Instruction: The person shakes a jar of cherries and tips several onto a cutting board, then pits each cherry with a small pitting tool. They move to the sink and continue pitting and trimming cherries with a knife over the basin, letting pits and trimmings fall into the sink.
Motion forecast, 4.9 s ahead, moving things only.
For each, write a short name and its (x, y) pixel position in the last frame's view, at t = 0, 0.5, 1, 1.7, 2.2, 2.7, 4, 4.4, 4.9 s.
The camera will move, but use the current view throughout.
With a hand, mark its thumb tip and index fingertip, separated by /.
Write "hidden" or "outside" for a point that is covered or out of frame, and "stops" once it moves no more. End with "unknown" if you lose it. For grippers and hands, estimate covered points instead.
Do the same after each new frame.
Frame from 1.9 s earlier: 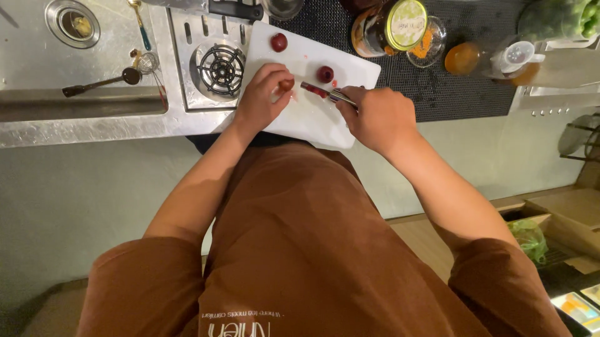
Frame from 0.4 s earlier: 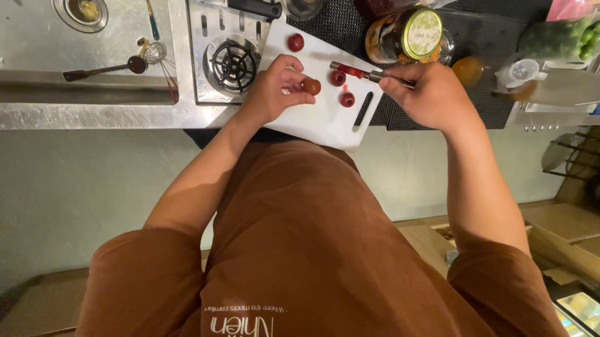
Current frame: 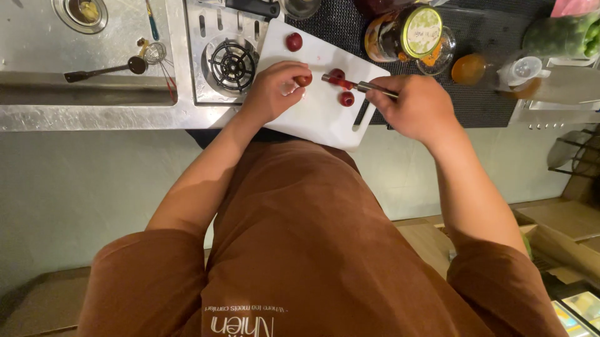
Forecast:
metal pitting tool: (360, 86) (338, 93) (333, 92) (330, 92) (334, 93) (320, 90) (348, 104) (353, 112) (338, 128)
orange-red cherry: (303, 80) (301, 85) (302, 86) (303, 86) (305, 87) (305, 87) hidden (316, 71) (316, 76)
red cherry core piece: (341, 83) (326, 91) (321, 91) (321, 91) (323, 92) hidden hidden (308, 100) (308, 100)
left hand: (302, 91)/(308, 74) (297, 95)/(304, 78) (304, 96)/(305, 77) (302, 98)/(307, 72) (304, 97)/(301, 73) (305, 96)/(302, 75) (323, 96)/(334, 79) (315, 84)/(320, 60) (309, 53)/(303, 27)
right hand: (369, 95)/(373, 86) (347, 102)/(351, 95) (341, 102)/(348, 97) (337, 99)/(345, 96) (340, 102)/(346, 98) (343, 96)/(345, 85) (353, 117)/(363, 106) (376, 129)/(372, 134) (350, 137)/(350, 131)

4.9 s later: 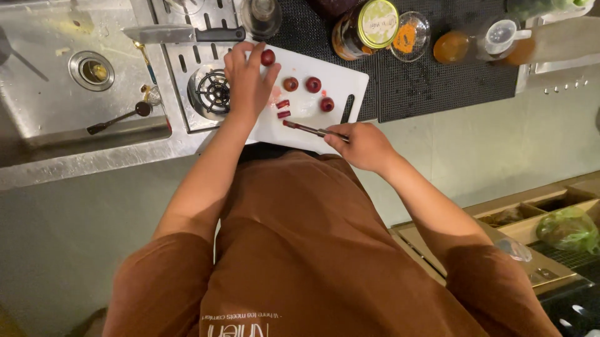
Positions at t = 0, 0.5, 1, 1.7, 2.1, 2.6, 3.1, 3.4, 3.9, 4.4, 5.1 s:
metal pitting tool: (316, 131) (308, 111) (287, 106) (284, 105) (278, 103) (284, 100) (281, 106) (285, 101) (275, 102) (224, 105) (140, 111)
dark red cherry: (268, 57) (257, 100) (263, 103) (262, 103) (261, 103) (263, 102) (269, 106) (270, 104) (273, 105) (275, 103) (97, 94)
left hand: (276, 67)/(264, 45) (263, 110)/(257, 94) (268, 113)/(260, 95) (268, 111)/(260, 95) (268, 111)/(260, 95) (269, 110)/(261, 94) (279, 115)/(270, 99) (279, 114)/(268, 97) (280, 116)/(271, 98) (279, 112)/(272, 97) (80, 90)/(109, 84)
right hand: (328, 137)/(330, 131) (320, 120)/(322, 112) (301, 114)/(308, 105) (300, 111)/(303, 98) (298, 109)/(301, 95) (305, 100)/(312, 109) (310, 115)/(299, 95) (304, 104)/(304, 90) (298, 97)/(288, 83) (291, 100)/(309, 103) (161, 101)/(173, 117)

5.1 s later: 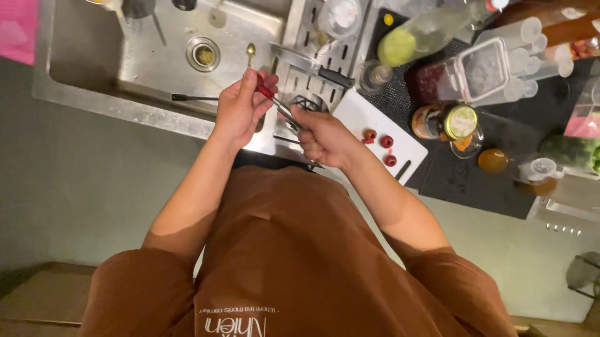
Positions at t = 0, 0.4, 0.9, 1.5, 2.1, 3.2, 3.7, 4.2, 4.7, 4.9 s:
metal pitting tool: (282, 109) (228, 79) (208, 66) (206, 71) hidden (177, 98) stops
black-handled kitchen knife: (312, 67) (312, 67) (312, 67) (312, 67) (312, 67) (312, 67) (312, 67) (312, 67) (294, 71) (259, 67)
dark red cherry: (257, 81) (176, 49) (141, 29) (147, 36) (130, 62) (180, 70) (151, 69) (171, 61) (200, 48) (220, 50)
red cherry core piece: (360, 152) (360, 152) (360, 152) (360, 152) (360, 152) (356, 149) (256, 104) (139, 52) stops
red cherry core piece: (368, 141) (368, 141) (368, 141) (368, 141) (368, 141) (368, 141) (372, 128) (274, 78) outside outside
left hand: (250, 73)/(266, 77) (164, 33)/(187, 47) (125, 12)/(156, 29) (121, 18)/(145, 30) (149, 60)/(134, 39) (173, 57)/(178, 59) (144, 57)/(149, 63) (167, 57)/(173, 52) (188, 47)/(198, 39) (212, 54)/(220, 42)
right hand: (297, 108)/(297, 123) (208, 68)/(202, 85) (164, 50)/(172, 49) (169, 51)/(172, 64) (236, 118)/(240, 119) (353, 143)/(357, 147) (363, 130)/(377, 133) (319, 91)/(329, 75) (290, 84)/(297, 75) (261, 84)/(266, 69)

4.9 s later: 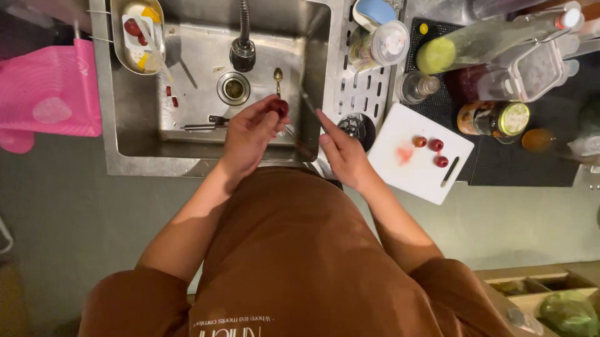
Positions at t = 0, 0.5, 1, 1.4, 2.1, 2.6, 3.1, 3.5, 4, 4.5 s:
black-handled kitchen knife: (315, 114) (303, 130) (299, 131) (291, 131) (291, 125) (300, 122) (309, 110) (307, 107) (306, 92) (280, 115)
dark red cherry: (278, 108) (304, 113) (306, 120) (302, 122) (307, 123) (302, 120) (291, 124) (291, 120) (267, 100) (286, 103)
left hand: (273, 115)/(276, 98) (299, 126)/(300, 106) (294, 133)/(302, 111) (288, 135)/(298, 112) (293, 133)/(299, 111) (293, 131)/(303, 113) (282, 129)/(290, 108) (280, 127)/(288, 105) (266, 114)/(260, 86) (283, 125)/(274, 108)
right hand: (325, 135)/(322, 115) (314, 148)/(319, 114) (312, 154)/(319, 121) (306, 151)/(309, 123) (306, 148)/(315, 113) (314, 144)/(310, 115) (328, 120)/(311, 137) (323, 123)/(300, 118) (317, 104)/(317, 76) (294, 137)/(297, 101)

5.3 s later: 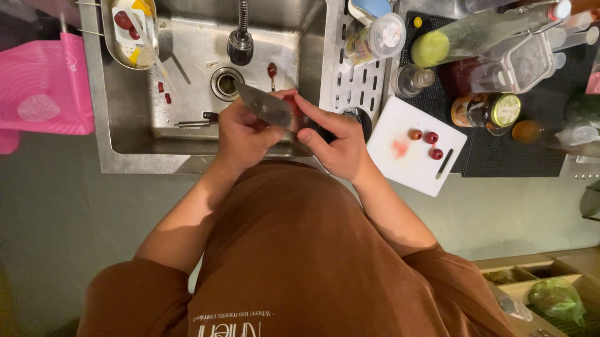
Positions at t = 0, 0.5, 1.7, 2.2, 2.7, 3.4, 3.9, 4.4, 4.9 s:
black-handled kitchen knife: (280, 113) (287, 105) (302, 98) (302, 83) (272, 108) (275, 115) (283, 109) (315, 80) (300, 83)
dark red cherry: (290, 103) (283, 116) (281, 105) (270, 100) (279, 96) (285, 100) (287, 107) (265, 96) (267, 89)
left hand: (285, 125)/(283, 95) (285, 126)/(285, 104) (273, 111)/(279, 93) (264, 106)/(266, 85) (271, 109)/(266, 86) (277, 123)/(274, 89) (277, 117)/(281, 98) (260, 106)/(256, 74) (272, 104)/(261, 74)
right hand: (301, 134)/(301, 100) (308, 127)/(299, 102) (323, 105)/(305, 119) (319, 96)/(312, 68) (290, 127)/(291, 86) (294, 134)/(297, 94) (303, 130)/(296, 98) (328, 91)/(311, 72) (311, 92)/(307, 66)

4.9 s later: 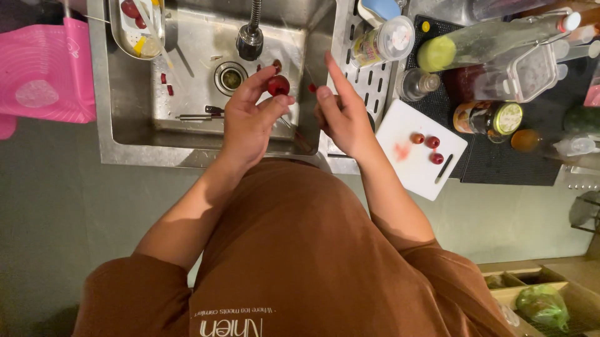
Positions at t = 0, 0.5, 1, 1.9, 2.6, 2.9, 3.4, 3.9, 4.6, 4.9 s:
black-handled kitchen knife: (311, 82) (282, 96) (286, 101) (290, 107) (292, 108) (287, 110) (298, 101) (310, 93) (282, 108) (286, 108)
dark red cherry: (278, 86) (290, 86) (294, 89) (304, 96) (304, 108) (299, 101) (297, 113) (287, 111) (286, 94) (287, 96)
left hand: (282, 101)/(273, 71) (283, 99)/(279, 78) (292, 108)/(286, 82) (301, 116)/(297, 84) (294, 118)/(300, 88) (293, 116)/(295, 90) (296, 119)/(301, 107) (278, 118)/(289, 99) (285, 114)/(279, 86) (288, 123)/(283, 93)
right hand: (322, 91)/(319, 65) (302, 117)/(307, 76) (304, 122)/(306, 84) (308, 132)/(315, 92) (312, 130)/(311, 100) (310, 132)/(310, 94) (320, 126)/(306, 102) (329, 105)/(309, 116) (301, 127)/(300, 87) (301, 130)/(303, 94)

